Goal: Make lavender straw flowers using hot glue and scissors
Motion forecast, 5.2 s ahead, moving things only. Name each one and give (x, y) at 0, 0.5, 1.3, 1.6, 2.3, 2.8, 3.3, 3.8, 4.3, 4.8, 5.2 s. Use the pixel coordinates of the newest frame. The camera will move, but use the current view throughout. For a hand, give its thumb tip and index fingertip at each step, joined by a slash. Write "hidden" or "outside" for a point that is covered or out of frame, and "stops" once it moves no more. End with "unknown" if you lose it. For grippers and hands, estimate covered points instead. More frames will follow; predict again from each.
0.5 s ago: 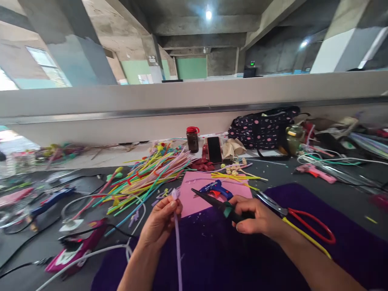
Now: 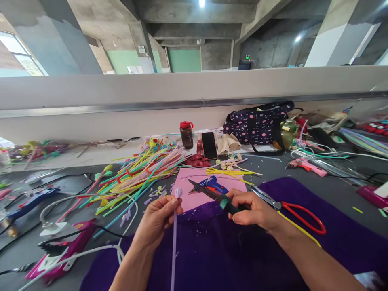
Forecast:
lavender straw flower: (175, 232) (174, 239) (176, 237) (175, 239) (171, 242) (170, 245) (171, 244) (167, 242) (166, 247) (165, 248) (165, 250)
green-handled black scissors: (222, 201) (219, 208) (218, 213) (217, 213) (219, 211) (221, 211) (219, 211) (221, 213) stops
left hand: (179, 200)/(177, 207) (176, 202)/(179, 205) (177, 200)/(180, 207) (178, 202)/(181, 203) (178, 202)/(181, 206) (181, 203)/(183, 210) (179, 202)/(181, 207) (170, 203)/(174, 206) (175, 207)/(178, 212) stops
right hand: (234, 222)/(232, 221) (233, 229)/(231, 231) (230, 236)/(231, 236) (230, 236)/(231, 235) (231, 234)/(231, 233) (234, 229)/(236, 233) (235, 233)/(240, 230) (237, 239)/(239, 237) (238, 241)/(241, 239) (236, 237)/(241, 237) (237, 236)/(247, 237)

